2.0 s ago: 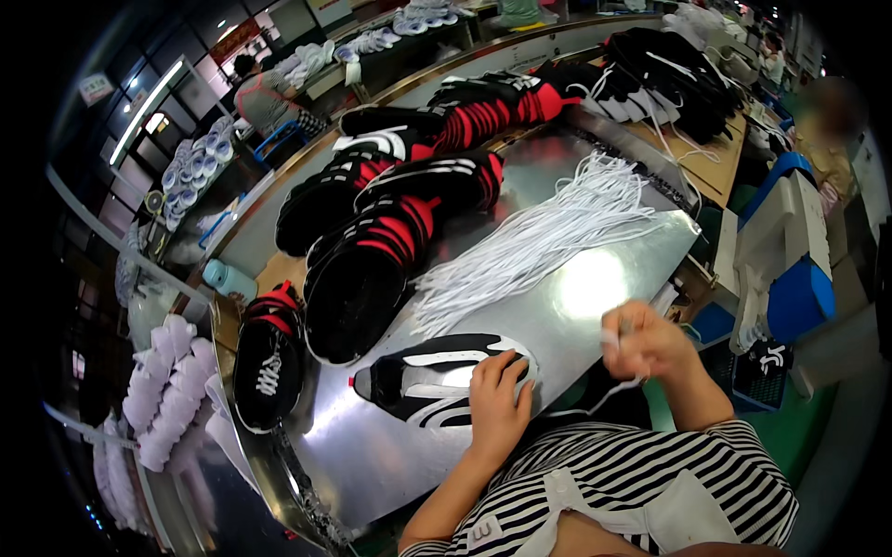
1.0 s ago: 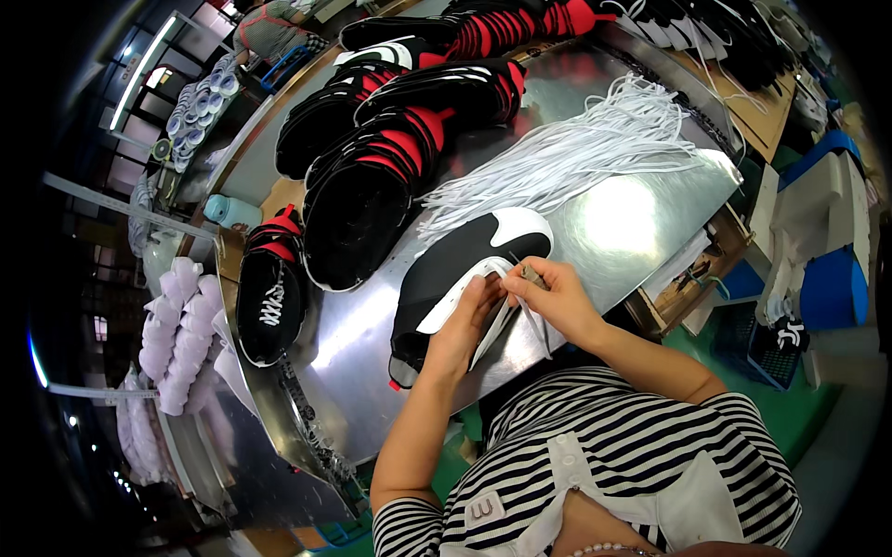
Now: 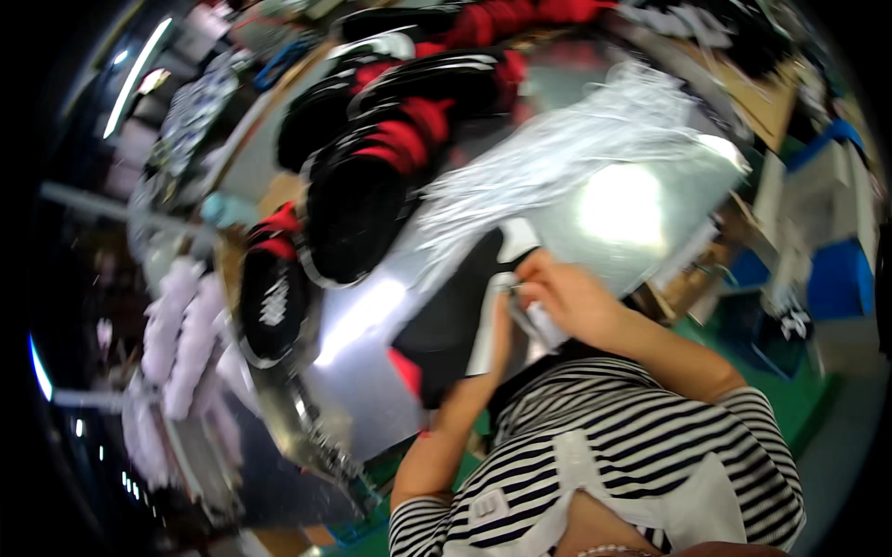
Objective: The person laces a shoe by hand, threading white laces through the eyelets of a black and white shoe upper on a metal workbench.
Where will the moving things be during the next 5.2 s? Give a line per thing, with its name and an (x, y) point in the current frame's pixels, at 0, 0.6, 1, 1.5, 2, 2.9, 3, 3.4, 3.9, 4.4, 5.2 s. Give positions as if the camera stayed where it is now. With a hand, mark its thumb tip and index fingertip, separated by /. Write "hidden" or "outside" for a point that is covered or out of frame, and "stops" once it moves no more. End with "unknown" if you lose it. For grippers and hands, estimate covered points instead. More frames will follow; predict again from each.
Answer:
black and white shoe upper: (471, 309) (474, 301) (464, 276) (450, 261) (485, 285) (487, 279) (487, 279) (493, 280) (494, 301) (474, 302) (476, 319)
white shoelace: (530, 323) (526, 319) (527, 307) (504, 284) (557, 288) (536, 259) (534, 259) (526, 258) (540, 338) (522, 332) (516, 334)
small metal lacing awl: (545, 275) (551, 232) (553, 208) (559, 229) (566, 254) (540, 292) (538, 292) (549, 282) (563, 270) (577, 257) (573, 267)
left hand: (515, 297)/(524, 289) (506, 313)/(505, 296) (466, 315)/(469, 300) (454, 291)/(441, 277) (492, 313)/(485, 297) (517, 280)/(497, 293) (518, 278)/(497, 293) (520, 300)/(517, 280) (507, 348)/(517, 337) (486, 320)/(501, 330) (483, 315)/(486, 318)
right hand: (533, 286)/(533, 278) (539, 270)/(532, 224) (520, 229)/(531, 205) (536, 351)/(541, 346) (552, 270)/(558, 279) (550, 298)/(555, 296) (546, 297)/(553, 295) (536, 296)/(545, 283) (624, 241)/(622, 242) (546, 285)/(558, 253) (547, 283)/(557, 270)

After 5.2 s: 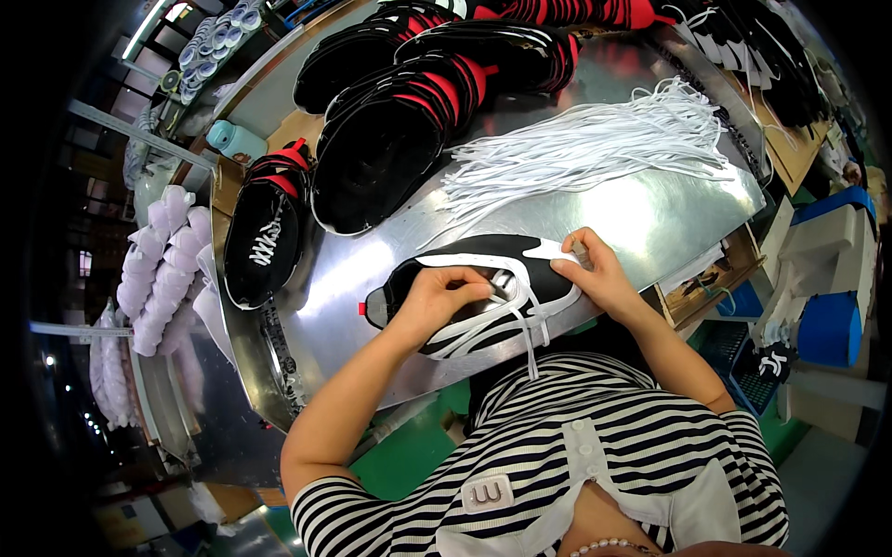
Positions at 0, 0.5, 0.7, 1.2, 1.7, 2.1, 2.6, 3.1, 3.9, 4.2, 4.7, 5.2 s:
black and white shoe upper: (477, 292) (468, 286) (482, 271) (492, 258) (505, 253) (490, 264) (485, 267) (490, 266) (484, 277) stops
white shoelace: (516, 313) (490, 311) (399, 299) (496, 287) (522, 254) (516, 272) (514, 276) (532, 288) (527, 312) (535, 311) (539, 296) (540, 298)
small metal lacing awl: (581, 253) (572, 260) (594, 243) (577, 239) (559, 234) (550, 242) (532, 258) (533, 259) hidden hidden (551, 264) hidden
left hand: (485, 290)/(486, 293) (427, 294)/(420, 295) (271, 317)/(266, 320) (460, 304)/(457, 299) (489, 244)/(481, 224) (501, 242)/(496, 270) (502, 260)/(503, 263) (509, 264)/(508, 266) (515, 275)/(515, 282) (522, 277)/(521, 279) (514, 273)/(515, 279) (514, 280)/(519, 294)
right hand: (554, 266)/(564, 255) (541, 278)/(555, 261) (563, 258)/(576, 246) (574, 239)/(588, 229) (531, 240)/(529, 241) (524, 248)/(532, 227) (515, 267)/(525, 245) (541, 264)/(544, 256) (524, 268)/(528, 254) (535, 268)/(535, 260) (546, 271)/(552, 262) (540, 269)/(545, 254)

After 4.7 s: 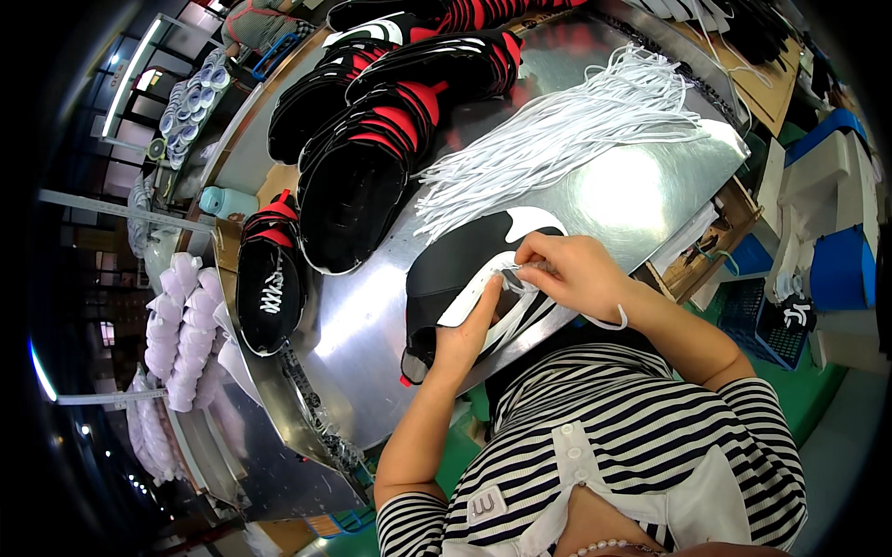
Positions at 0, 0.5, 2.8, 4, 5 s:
black and white shoe upper: (474, 285) (474, 292) (488, 287) (476, 299) (478, 316)
white shoelace: (521, 299) (525, 300) (537, 278) (524, 313) (526, 348)
small metal lacing awl: (527, 266) hidden (577, 226) (538, 292) hidden
left hand: (496, 280)/(498, 286) (497, 287)/(506, 300) (489, 250)/(512, 286) (496, 291)/(498, 290) (507, 316)/(517, 332)
right hand: (523, 274)/(529, 264) (519, 272)/(523, 256) (553, 246)/(542, 232) (536, 301)/(537, 285) (507, 310)/(509, 289)

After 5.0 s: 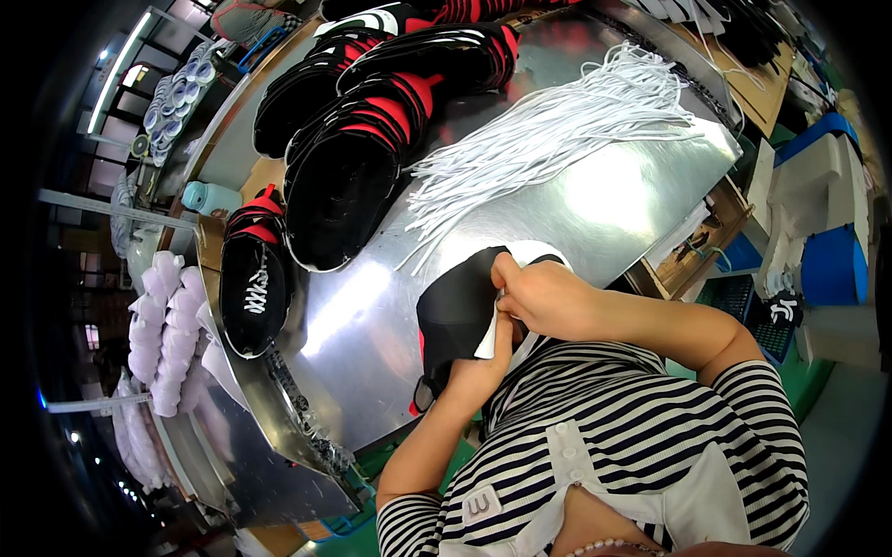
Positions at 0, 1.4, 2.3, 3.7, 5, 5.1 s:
black and white shoe upper: (474, 313) (492, 278) (489, 272) (485, 268) (486, 281) (479, 284)
white shoelace: (524, 345) (524, 295) (492, 287) (502, 274) (509, 315) (507, 314)
small metal lacing awl: hidden (501, 230) hidden (522, 294) hidden hidden
left hand: (504, 313)/(514, 330) (499, 266)/(496, 262) (424, 355)/(428, 349) (495, 296)/(473, 292) (507, 328)/(495, 329) (507, 329)/(495, 329)
right hand: (504, 307)/(506, 286) (508, 239)/(508, 230) (510, 222)/(512, 217) (524, 302)/(525, 292) (507, 309)/(497, 295) (508, 311)/(499, 299)

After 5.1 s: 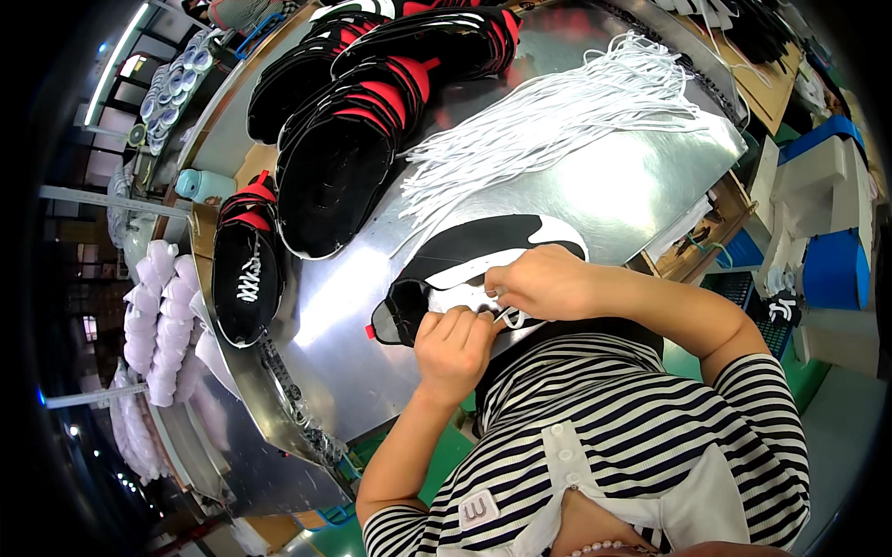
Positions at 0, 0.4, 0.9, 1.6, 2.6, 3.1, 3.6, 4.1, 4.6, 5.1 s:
black and white shoe upper: (471, 276) (481, 286) (475, 290) (473, 285) (477, 272) (443, 294) (436, 275) (454, 236) (465, 250) (470, 249)
white shoelace: (499, 306) (509, 278) (516, 302) (511, 305) (498, 271) (469, 283) (481, 286) (494, 241) stops
small metal lacing awl: hidden hidden (498, 253) hidden (517, 218) (500, 282) (520, 261) (540, 239) (534, 243) (523, 233)
left hand: (500, 322)/(487, 322) (510, 330)/(494, 321) (489, 287)/(460, 268) (479, 292)/(452, 274) (443, 294)/(424, 265) (470, 317)/(451, 303) (462, 291)/(445, 280) (485, 274)/(474, 261) (483, 272)/(478, 260) (498, 273)/(481, 264)
right hand: (501, 303)/(492, 291) (493, 240)/(482, 222) (498, 268)/(495, 252) (505, 281)/(501, 255) (511, 239)/(519, 222) (498, 299)/(501, 278) (533, 353)/(531, 342) (515, 265)/(519, 258) (516, 260)/(517, 250) (510, 243)/(510, 223)

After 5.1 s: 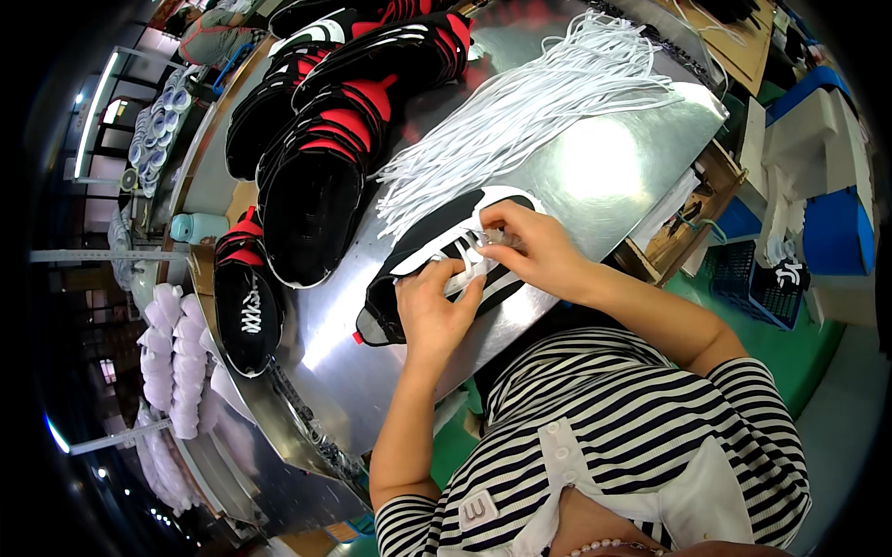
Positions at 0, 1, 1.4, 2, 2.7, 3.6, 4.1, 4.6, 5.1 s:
black and white shoe upper: (449, 259) (447, 261) (452, 262) (450, 269) (458, 270) (451, 290) (457, 289) stops
white shoelace: (471, 251) (479, 250) (485, 249) (496, 290) (486, 281) (484, 288) stops
small metal lacing awl: (498, 238) (508, 257) (512, 273) hidden hidden (462, 243) hidden hidden hidden
left hand: (479, 280)/(462, 272) (487, 277)/(471, 272) (487, 280)/(469, 277) (483, 299)/(478, 296) (488, 309)/(481, 304) (464, 274)/(433, 259) (466, 283)/(435, 265) (465, 285)/(435, 266) (455, 293)/(430, 265)
right hand: (485, 250)/(483, 230) (494, 269)/(502, 256) (516, 280)/(522, 274) (523, 271)/(502, 254) outside (458, 262)/(460, 257) (485, 271)/(488, 257) (485, 275)/(487, 258) (497, 260)/(493, 242)

